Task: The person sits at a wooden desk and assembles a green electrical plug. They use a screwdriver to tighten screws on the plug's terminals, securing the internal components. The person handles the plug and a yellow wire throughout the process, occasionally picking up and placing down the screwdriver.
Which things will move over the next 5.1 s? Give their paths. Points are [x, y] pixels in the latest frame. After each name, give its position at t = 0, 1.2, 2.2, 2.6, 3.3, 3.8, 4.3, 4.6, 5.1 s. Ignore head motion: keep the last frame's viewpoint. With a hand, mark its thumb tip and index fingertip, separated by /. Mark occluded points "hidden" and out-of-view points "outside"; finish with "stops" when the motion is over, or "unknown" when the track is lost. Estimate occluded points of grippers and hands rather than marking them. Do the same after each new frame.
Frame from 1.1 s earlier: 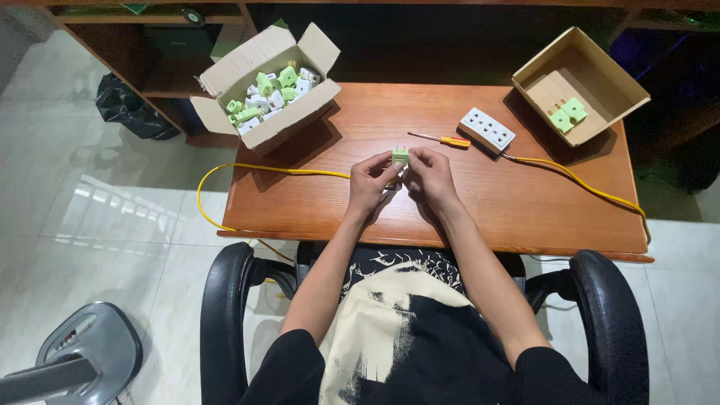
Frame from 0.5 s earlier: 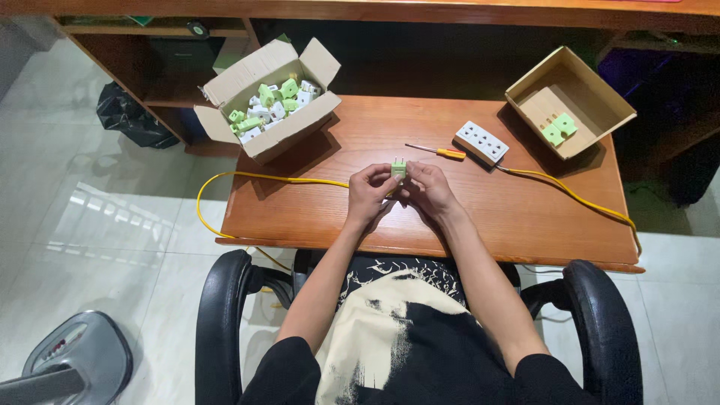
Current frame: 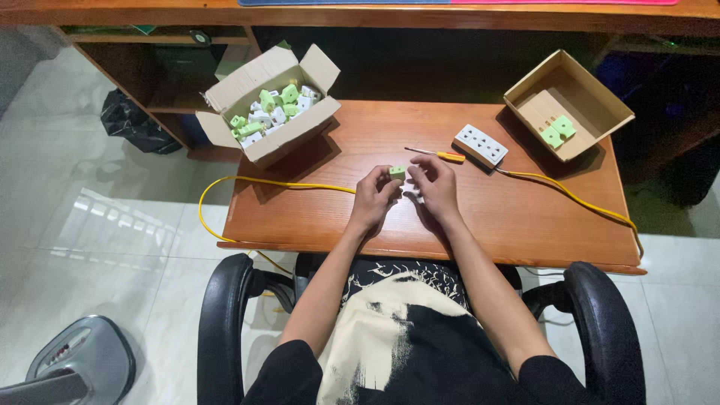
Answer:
orange-handled screwdriver: [438, 154] [430, 177] stops
left hand: [399, 179]/[399, 171] [395, 175]/[384, 166] [397, 181]/[387, 172] stops
right hand: [406, 166]/[410, 158] [434, 179]/[432, 176] [426, 187]/[438, 175] [431, 181]/[443, 188] [432, 184]/[443, 173] [431, 183]/[440, 182] [428, 184]/[441, 184] [422, 188]/[438, 178] [424, 187]/[439, 176]

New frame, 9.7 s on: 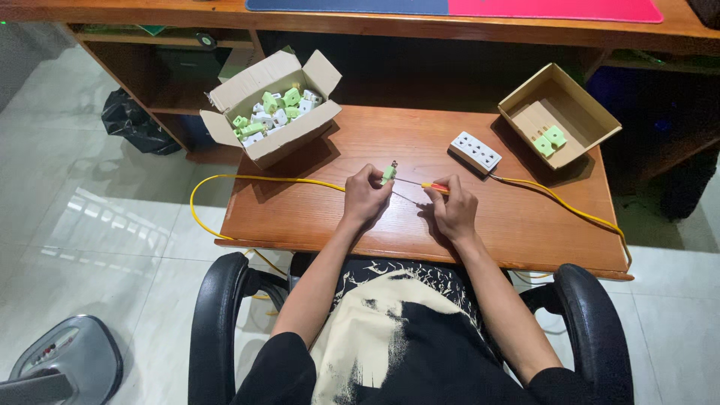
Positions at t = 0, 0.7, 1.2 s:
green electrical plug: [389, 173] [370, 159] [371, 161]
orange-handled screwdriver: [424, 183] [410, 145] [399, 126]
left hand: [393, 183]/[384, 176] [374, 169]/[365, 151] [378, 168]/[366, 147]
right hand: [423, 186]/[438, 184] [410, 153]/[411, 140] [403, 142]/[403, 137]

